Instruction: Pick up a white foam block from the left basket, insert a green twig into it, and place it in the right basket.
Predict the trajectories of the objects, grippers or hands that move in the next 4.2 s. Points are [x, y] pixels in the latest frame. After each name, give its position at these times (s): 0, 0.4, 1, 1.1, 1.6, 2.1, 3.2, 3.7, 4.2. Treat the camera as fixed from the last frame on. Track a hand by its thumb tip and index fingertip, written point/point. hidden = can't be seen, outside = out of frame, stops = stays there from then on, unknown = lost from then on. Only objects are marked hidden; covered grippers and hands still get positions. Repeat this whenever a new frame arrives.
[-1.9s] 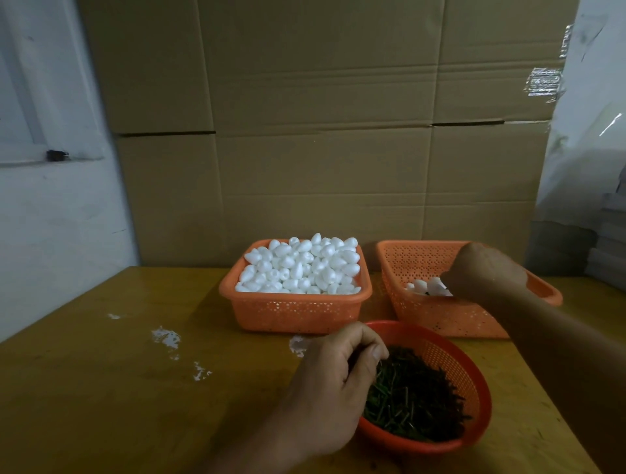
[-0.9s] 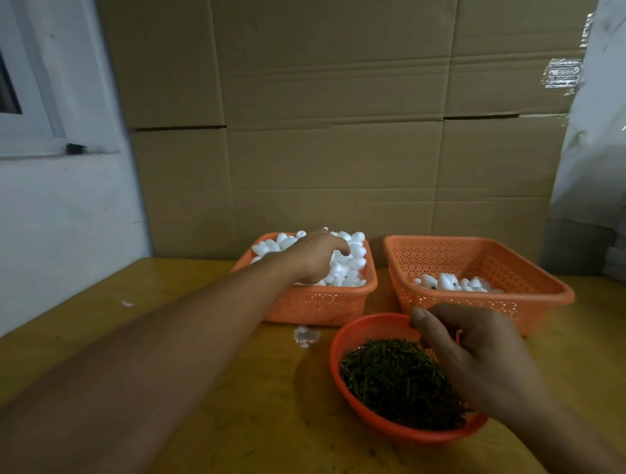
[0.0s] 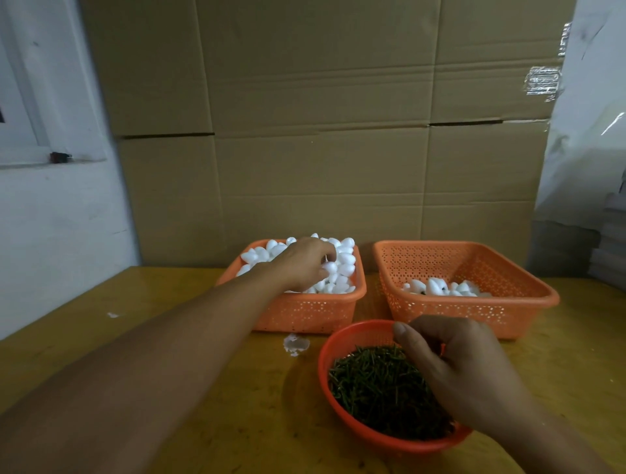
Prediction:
white foam egg-shaped block: [330, 268] [354, 260] [365, 314] [367, 318] [356, 310] [346, 304] [346, 310] [350, 316] [354, 322]
left hand: [326, 267]/[327, 273] [354, 270]/[352, 258] [365, 321]/[379, 299] [375, 341]/[379, 302] [358, 307]/[371, 310] [340, 291]/[354, 302] [345, 294]/[358, 314] [350, 296]/[368, 322] [356, 301]/[368, 323]
right hand: [397, 328]/[420, 363] [395, 329]/[423, 365] [385, 367]/[386, 372] [375, 378]/[392, 381] [387, 389]/[383, 390] [388, 347]/[387, 364] [386, 325]/[380, 320] [388, 325]/[375, 314] [373, 335]/[365, 319]

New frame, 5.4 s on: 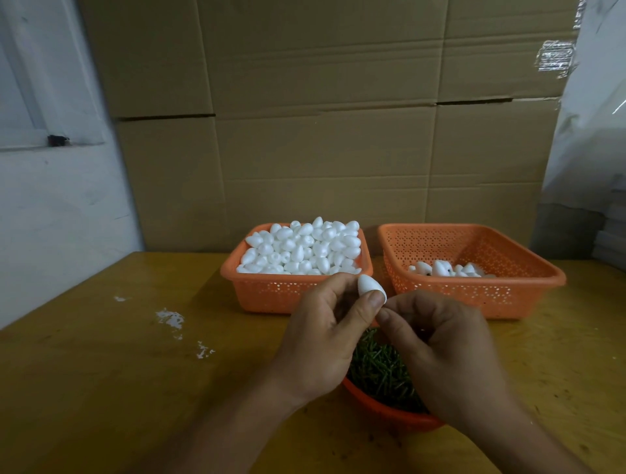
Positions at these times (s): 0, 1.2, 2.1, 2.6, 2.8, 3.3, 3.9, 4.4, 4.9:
white foam egg-shaped block: [371, 287] [447, 246] [436, 268] stops
white foam egg-shaped block: hidden hidden hidden hidden hidden hidden [352, 245] [370, 295] [366, 293]
left hand: [381, 293]/[384, 305] [404, 325]/[404, 331] [363, 298]/[377, 311] [309, 247]/[330, 249] [323, 262]/[340, 256] [324, 264]/[324, 246] [350, 251]/[362, 239] [376, 298]/[378, 283] [359, 298]/[375, 282]
right hand: [379, 311]/[376, 323] [448, 250]/[458, 275] [456, 259]/[438, 255] [419, 309]/[407, 295] [425, 305]/[415, 291] [415, 316]/[403, 297] [410, 318]/[400, 297] [402, 350]/[390, 340] [377, 383]/[402, 376]

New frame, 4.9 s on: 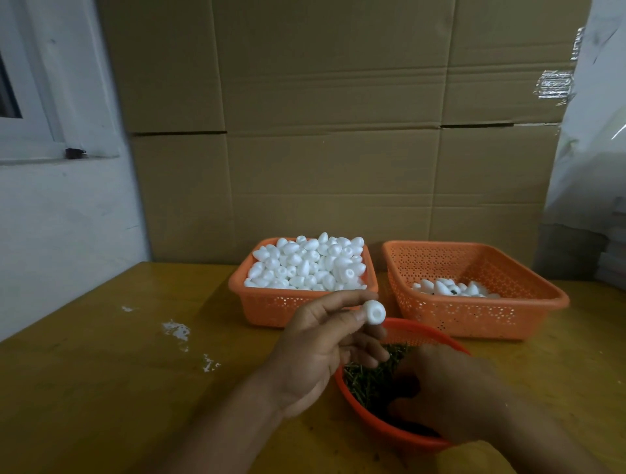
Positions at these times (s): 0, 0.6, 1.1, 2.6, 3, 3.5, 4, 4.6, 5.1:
white foam egg-shaped block: [374, 312] [368, 315] [364, 320] [376, 324] [376, 321] [376, 318] [374, 316] [443, 260] hidden
left hand: [367, 316]/[382, 301] [369, 314]/[374, 311] [361, 304]/[374, 322] [383, 326]/[391, 326] [386, 326]/[389, 336] [387, 319]/[387, 347] [386, 316]/[387, 344] [368, 310]/[394, 341] [370, 314]/[391, 346]
right hand: [383, 402]/[407, 396] [407, 376]/[398, 370] [399, 351]/[399, 281] [390, 347]/[385, 349] [385, 345]/[381, 351] [380, 342]/[379, 355] [384, 345]/[376, 354] [446, 268]/[447, 285] [450, 279]/[465, 282]

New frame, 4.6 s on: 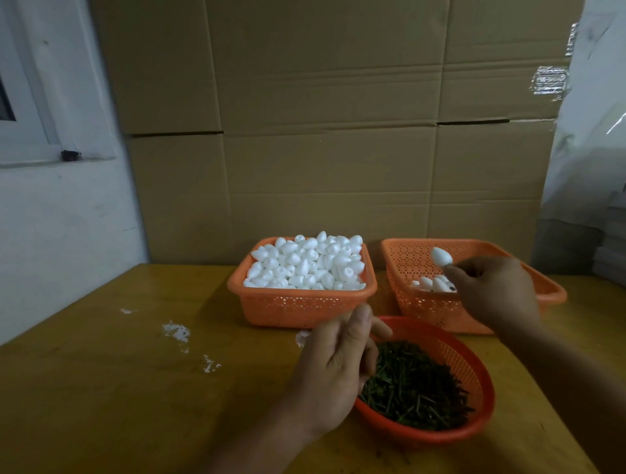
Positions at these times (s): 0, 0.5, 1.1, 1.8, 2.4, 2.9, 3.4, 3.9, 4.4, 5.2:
white foam egg-shaped block: hidden hidden hidden hidden hidden [343, 259] [373, 312] [371, 319] [366, 311] [359, 313]
left hand: [368, 308]/[394, 339] [370, 313]/[391, 344] [357, 303]/[358, 325] [346, 284]/[346, 266] [335, 280]/[326, 258] [347, 268]/[352, 250] [371, 317]/[381, 301] [363, 305]/[380, 305] [366, 308]/[377, 307] [357, 297]/[370, 318]
right hand: [444, 265]/[446, 282] [448, 276]/[464, 278] [429, 313]/[442, 332] [426, 338]/[423, 346] [425, 336]/[424, 350] [422, 340]/[420, 352] [413, 368]/[407, 369] [383, 390]/[395, 385] [384, 362]/[399, 370] [388, 356]/[416, 366]

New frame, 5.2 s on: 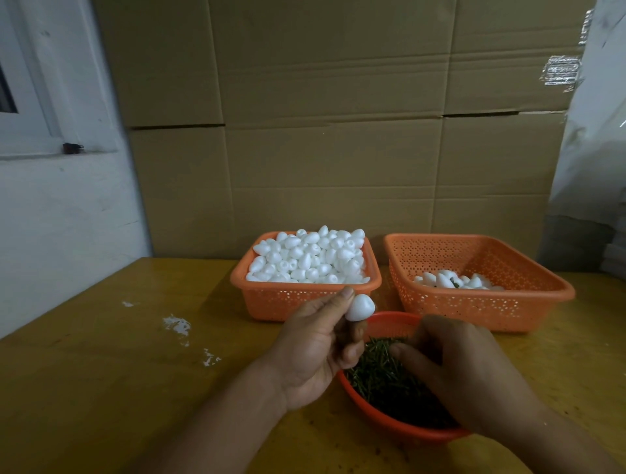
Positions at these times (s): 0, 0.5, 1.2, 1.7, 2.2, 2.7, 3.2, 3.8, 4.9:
white foam egg-shaped block: [360, 308] [363, 311] [370, 323] [381, 322] [383, 311] [382, 308] [381, 302] [449, 256] [423, 278]
left hand: [358, 292]/[371, 313] [360, 290]/[382, 316] [369, 296]/[379, 329] [385, 309]/[390, 327] [387, 311]/[396, 326] [394, 310]/[396, 325] [391, 304]/[390, 325] [401, 326]/[404, 323] [349, 290]/[355, 301]
right hand: [389, 352]/[418, 362] [409, 327]/[409, 336] [391, 342]/[383, 328] [391, 342]/[386, 333] [393, 336]/[389, 331] [387, 335]/[389, 338] [388, 331]/[382, 334] [462, 264]/[463, 283] [425, 309]/[415, 296]

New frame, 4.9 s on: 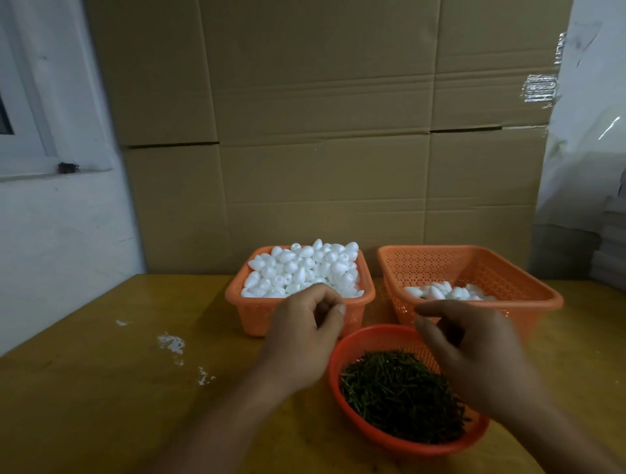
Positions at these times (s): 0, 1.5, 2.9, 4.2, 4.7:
white foam egg-shaped block: hidden [339, 267] [365, 320] [364, 326] [374, 334]
green twig: hidden hidden hidden [379, 325] [384, 338]
left hand: [342, 304]/[348, 316] [343, 271]/[339, 266] [365, 310]/[383, 324] [360, 302]/[379, 330] [377, 318]/[378, 332]
right hand: [417, 322]/[407, 310] [399, 344]/[393, 326] [388, 383]/[387, 383] [391, 343]/[395, 332] [384, 354]/[384, 351]

